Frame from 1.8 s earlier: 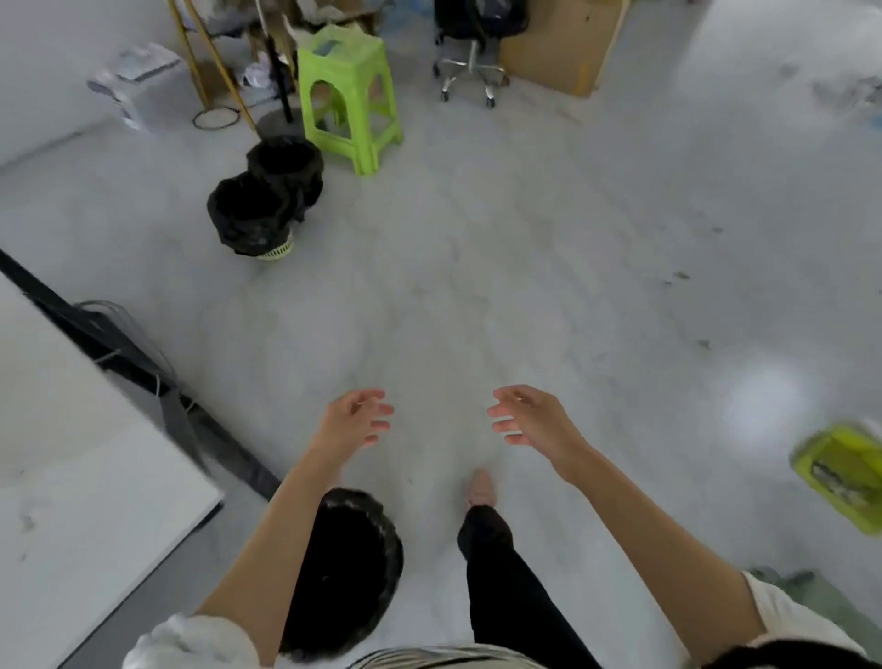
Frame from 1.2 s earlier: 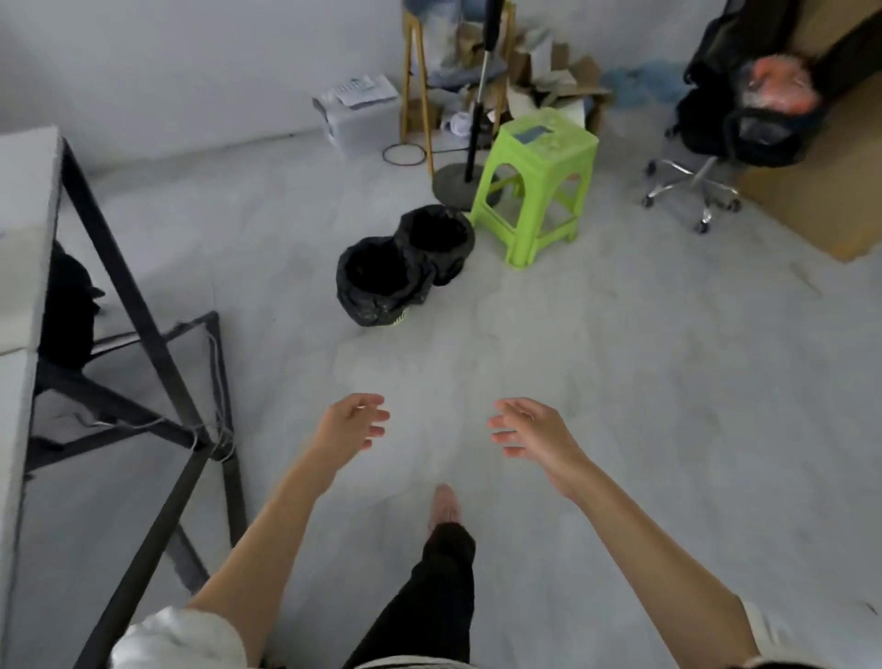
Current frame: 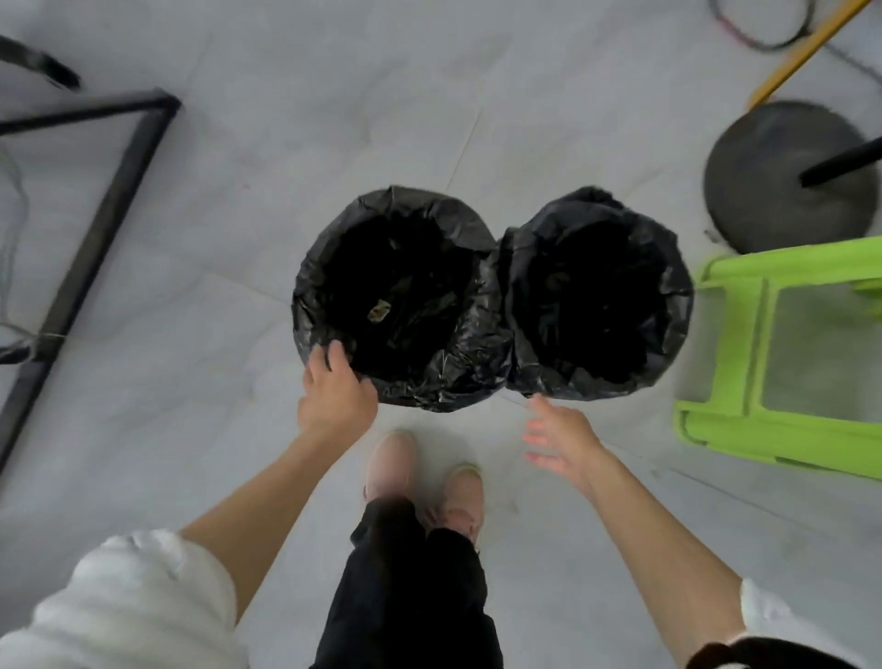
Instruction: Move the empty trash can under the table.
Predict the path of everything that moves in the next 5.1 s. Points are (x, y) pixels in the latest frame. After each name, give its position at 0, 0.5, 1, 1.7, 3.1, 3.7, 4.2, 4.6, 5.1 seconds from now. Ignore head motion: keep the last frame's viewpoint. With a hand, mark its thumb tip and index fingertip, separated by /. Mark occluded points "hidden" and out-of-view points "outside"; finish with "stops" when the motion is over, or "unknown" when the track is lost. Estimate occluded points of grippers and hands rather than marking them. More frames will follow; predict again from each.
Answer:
larger trash can with black liner: (400, 298) (398, 295) (116, 471) hidden hidden hidden hidden hidden hidden
smaller trash can with black liner: (597, 295) (601, 288) (563, 307) outside outside outside hidden hidden hidden
left hand: (362, 377)/(331, 339) (353, 369)/(340, 355) (92, 649)/(72, 596) unknown
right hand: (531, 397)/(523, 409) (553, 360)/(549, 355) (587, 527)/(581, 535) unknown

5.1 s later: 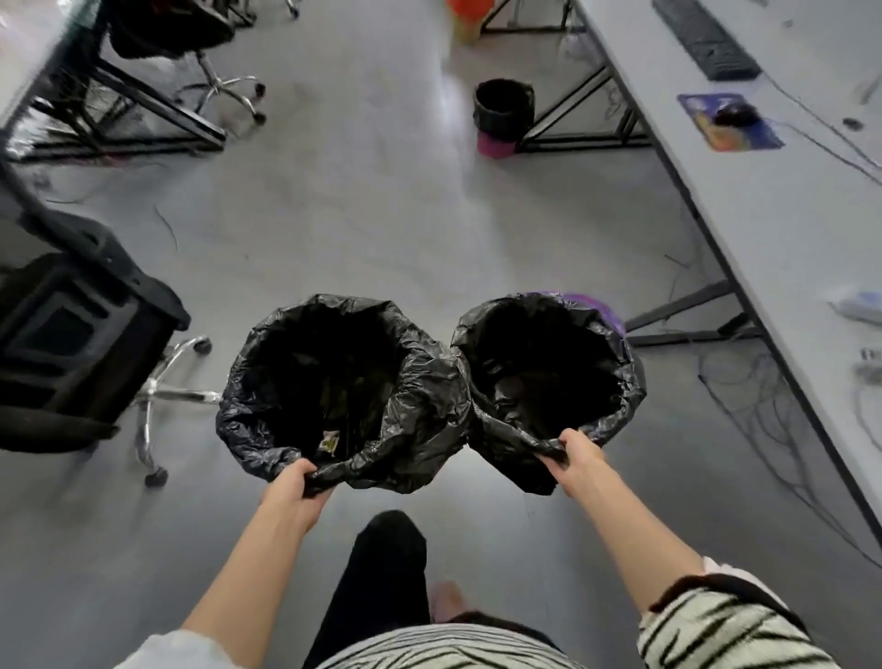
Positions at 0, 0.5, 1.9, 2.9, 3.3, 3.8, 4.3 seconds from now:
larger trash can with black liner: (342, 393) (347, 162) outside outside outside outside outside
smaller trash can with black liner: (547, 385) (485, 134) outside outside outside outside outside
left hand: (317, 473)/(312, 466) (329, 194)/(322, 209) outside outside outside outside outside
right hand: (554, 442)/(557, 441) (500, 192)/(505, 191) outside outside outside outside outside

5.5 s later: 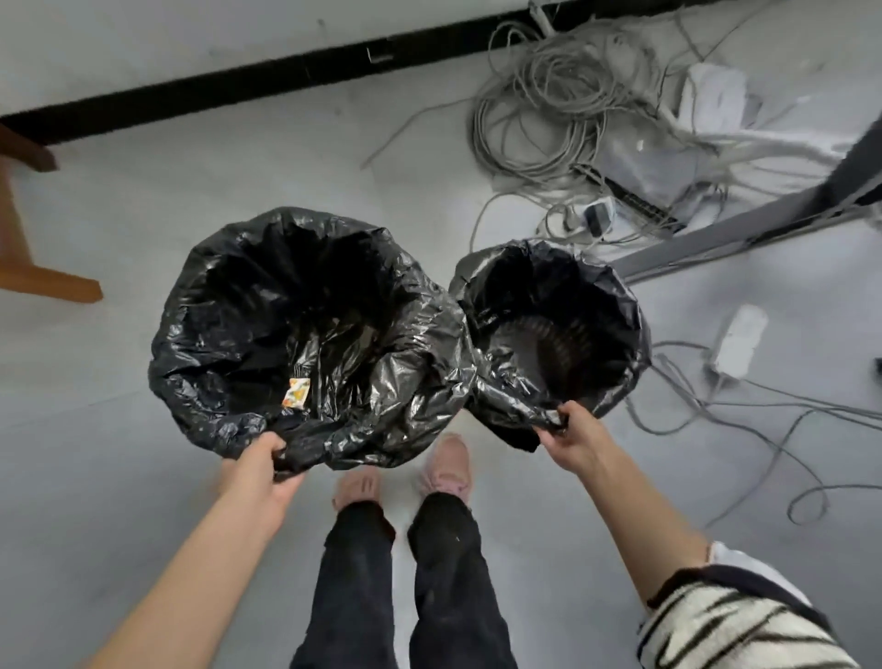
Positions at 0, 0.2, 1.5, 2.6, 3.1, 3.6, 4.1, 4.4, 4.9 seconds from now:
larger trash can with black liner: (311, 339) (341, 315) outside hidden hidden hidden hidden hidden hidden
smaller trash can with black liner: (550, 339) (534, 311) outside hidden hidden hidden hidden hidden hidden
left hand: (284, 449)/(278, 437) (308, 404)/(300, 399) outside unknown
right hand: (549, 410)/(543, 404) (523, 381)/(517, 374) outside unknown

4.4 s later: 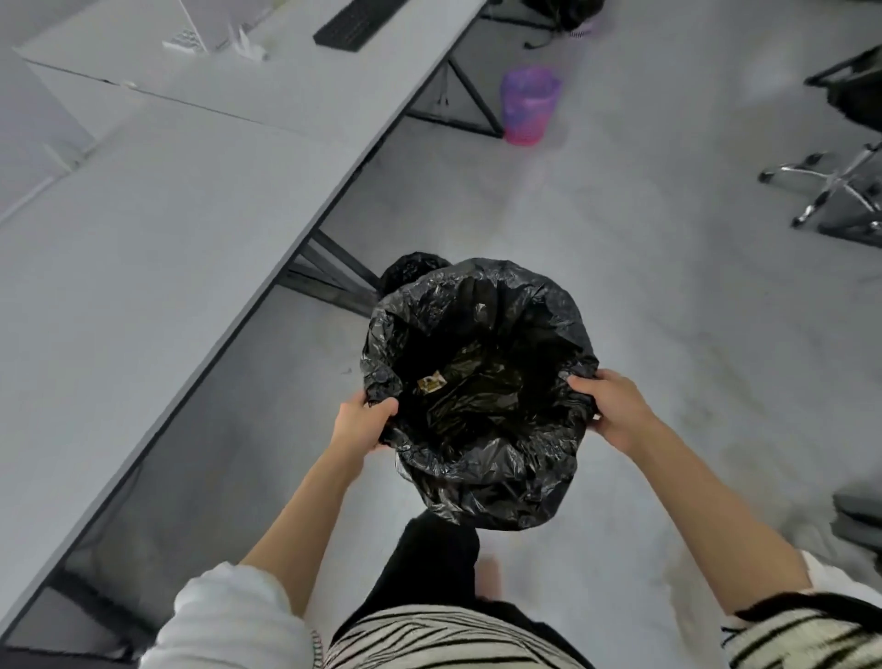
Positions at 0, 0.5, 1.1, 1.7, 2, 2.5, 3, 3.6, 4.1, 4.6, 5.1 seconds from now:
larger trash can with black liner: (480, 390) (556, 154) (639, 9) outside outside outside outside outside outside outside outside
left hand: (393, 405)/(391, 402) (497, 161)/(497, 159) (593, 18)/(593, 12) outside outside outside outside outside outside outside outside
right hand: (566, 380)/(567, 370) (619, 149)/(618, 151) (688, 1)/(687, 3) outside outside outside outside outside outside outside outside

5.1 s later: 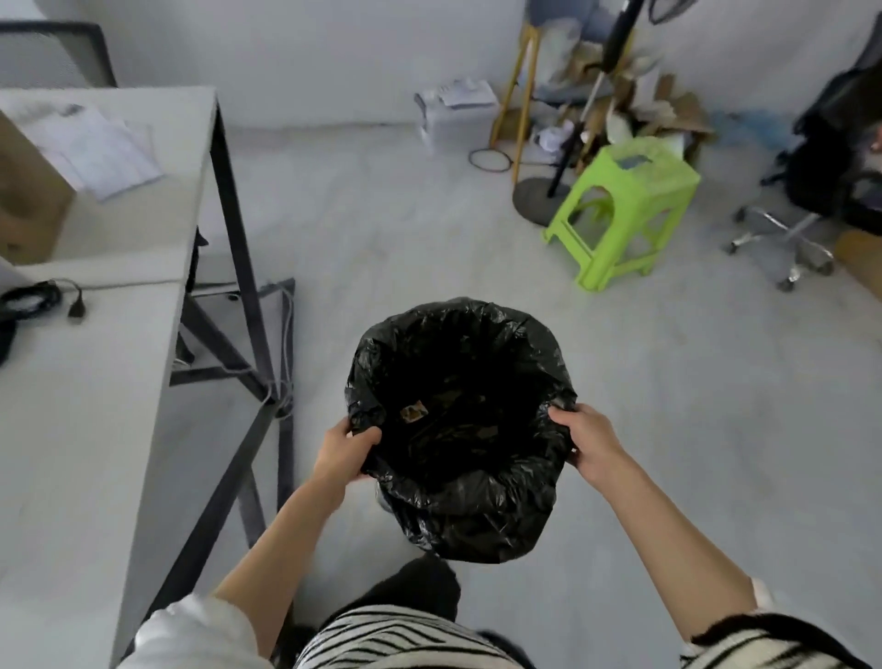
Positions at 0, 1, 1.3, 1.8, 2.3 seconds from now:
larger trash can with black liner: (460, 425) (377, 145) (332, 118) (299, 143) (288, 215)
left hand: (377, 434)/(376, 422) (335, 161)/(331, 163) (297, 134)/(293, 140) (285, 163)/(274, 174) (296, 233)/(291, 243)
right hand: (546, 409)/(548, 403) (409, 122)/(409, 126) (364, 103)/(362, 105) (317, 123)/(315, 124) (301, 189)/(299, 195)

